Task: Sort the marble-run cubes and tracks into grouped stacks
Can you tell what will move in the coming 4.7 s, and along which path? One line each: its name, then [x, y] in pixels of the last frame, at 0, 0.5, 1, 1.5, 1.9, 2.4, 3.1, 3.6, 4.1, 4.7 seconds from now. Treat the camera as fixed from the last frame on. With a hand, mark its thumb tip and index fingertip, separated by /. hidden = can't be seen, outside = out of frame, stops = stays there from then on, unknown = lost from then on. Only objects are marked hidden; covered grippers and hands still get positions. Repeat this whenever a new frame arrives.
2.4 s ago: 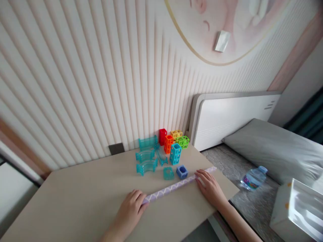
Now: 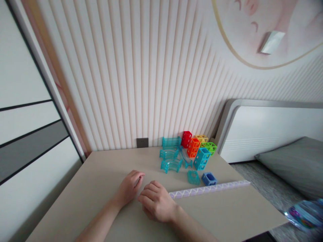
curved clear teal track: [171, 163] [171, 163] [171, 163] [171, 163] [167, 163] [163, 166] [141, 171] [106, 161] stops
curved clear teal track: [171, 165] [171, 165] [171, 165] [171, 165] [168, 165] [164, 169] [152, 173] [155, 166] [153, 166] [148, 172]
curved clear teal track: [171, 168] [171, 168] [171, 168] [171, 168] [167, 168] [164, 171] [154, 177] [155, 170] [152, 170] [148, 176]
left hand: [141, 176]/[145, 177] [146, 185]/[151, 184] [147, 187]/[152, 187] [148, 189]/[152, 191] [147, 188]/[151, 190] [147, 187]/[151, 186] [145, 176]/[144, 172] [107, 161]/[100, 159] [105, 166]/[100, 165] [144, 179]/[143, 169]
right hand: [141, 202]/[138, 202] [162, 183]/[156, 185] [173, 165]/[172, 156] [171, 165]/[169, 160] [172, 169]/[169, 159] [168, 173]/[164, 163] [148, 178]/[149, 166] [156, 173]/[157, 162] [160, 175]/[156, 162] [154, 179]/[150, 164]

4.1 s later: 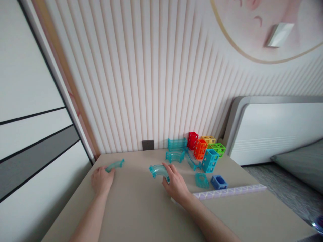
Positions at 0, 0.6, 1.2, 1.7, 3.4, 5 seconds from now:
curved clear teal track: [158, 169] [153, 174] [109, 160] [100, 165] stops
curved clear teal track: [158, 173] [154, 179] [148, 185] [126, 184] [124, 182] [124, 182]
curved clear teal track: [175, 154] [175, 154] [175, 154] [175, 154] hidden [101, 183]
curved clear teal track: [175, 157] [175, 157] [175, 157] [175, 157] hidden [140, 154]
curved clear teal track: [175, 159] [175, 159] [175, 159] [175, 159] hidden [140, 160]
left hand: [112, 168]/[108, 168] [151, 182]/[149, 172] [106, 164]/[99, 161] [97, 169]/[88, 170] [141, 175]/[144, 169] [103, 177]/[99, 175]
right hand: [166, 178]/[161, 164] [160, 182]/[155, 167] [157, 188]/[151, 176] [134, 187]/[134, 182] unknown

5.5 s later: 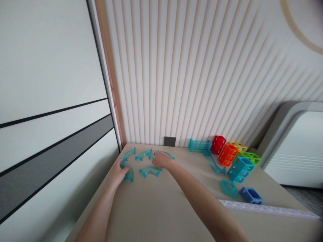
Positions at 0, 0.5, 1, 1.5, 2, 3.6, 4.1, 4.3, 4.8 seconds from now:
curved clear teal track: [161, 152] [159, 155] [156, 159] stops
sloped clear teal track: [215, 164] [215, 164] [215, 164] [210, 158] [177, 156] [110, 179] [109, 184] [109, 185] [115, 185]
sloped clear teal track: [214, 167] [214, 167] [214, 167] [210, 161] [179, 163] [174, 178] [180, 178] [181, 179] [185, 180]
left hand: [129, 165]/[124, 159] [129, 165]/[124, 161] [128, 164]/[123, 161] [153, 164]/[153, 164] [180, 179]/[178, 165] [115, 182]/[108, 175] [112, 187]/[108, 183] [112, 187]/[109, 183] [117, 183]/[110, 182]

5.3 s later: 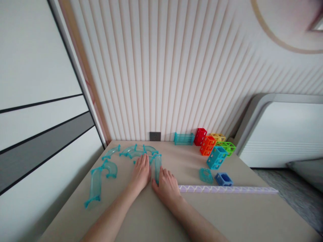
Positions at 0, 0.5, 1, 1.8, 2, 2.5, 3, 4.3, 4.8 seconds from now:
sloped clear teal track: [156, 168] [153, 179] stops
turquoise cube: [219, 152] [219, 152] [220, 156] [207, 156] [204, 156] [159, 159] [135, 153] hidden [123, 163]
turquoise cube: [216, 159] [216, 159] [217, 161] [212, 158] [211, 157] [168, 162] [155, 162] [157, 164] [146, 162]
turquoise cube: [213, 165] [213, 165] [214, 164] hidden hidden hidden [160, 169] [159, 178] [152, 174]
left hand: [148, 166]/[150, 156] [147, 166]/[147, 157] [149, 164]/[153, 160] [149, 166]/[154, 164] [151, 165]/[156, 161] [157, 168]/[151, 152] [139, 154]/[133, 147] [128, 157]/[125, 153] [146, 163]/[149, 156]
right hand: [156, 179]/[160, 168] [150, 180]/[159, 164] [215, 151]/[229, 143] unknown

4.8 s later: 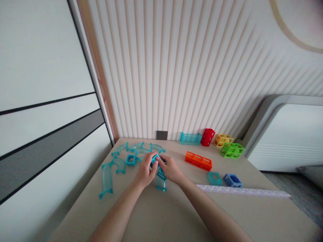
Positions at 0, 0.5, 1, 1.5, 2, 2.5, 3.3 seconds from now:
turquoise cube: [156, 160] [165, 150] [145, 143] [144, 145] [148, 142] stops
turquoise cube: [161, 172] [157, 168] stops
orange cube: [190, 157] [190, 157] [190, 157] [190, 157] [188, 157] [189, 148] [156, 164]
orange cube: [198, 161] [198, 161] [198, 161] [198, 161] [196, 156] [193, 152] [183, 160]
orange cube: [207, 165] [207, 165] [207, 165] [207, 165] [209, 162] [202, 160] [189, 155]
left hand: [155, 161]/[158, 154] [156, 165]/[159, 166] [153, 165]/[156, 165] [151, 164]/[155, 161] [154, 162]/[159, 158] [160, 166]/[166, 160] [158, 167]/[161, 158]
right hand: [156, 158]/[153, 160] [162, 138]/[160, 143] [143, 138]/[145, 136] [143, 142]/[144, 139] [182, 153]/[184, 147] [189, 153]/[192, 148] [186, 158]/[186, 156]

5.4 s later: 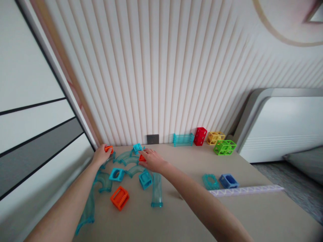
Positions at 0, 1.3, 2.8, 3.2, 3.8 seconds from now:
straight clear teal track: [183, 143] [178, 146] [173, 157] [173, 155] [178, 160]
stack of straight clear teal tracks: [183, 138] [178, 143] [172, 153] [172, 151] [140, 157]
left hand: [112, 149]/[109, 145] [114, 151]/[115, 145] [149, 198]/[155, 195] [148, 196]/[154, 193] [137, 160]/[138, 156]
right hand: [140, 162]/[140, 152] [181, 147]/[181, 142] [179, 159]/[173, 151] [179, 159]/[172, 150] [143, 168]/[142, 161]

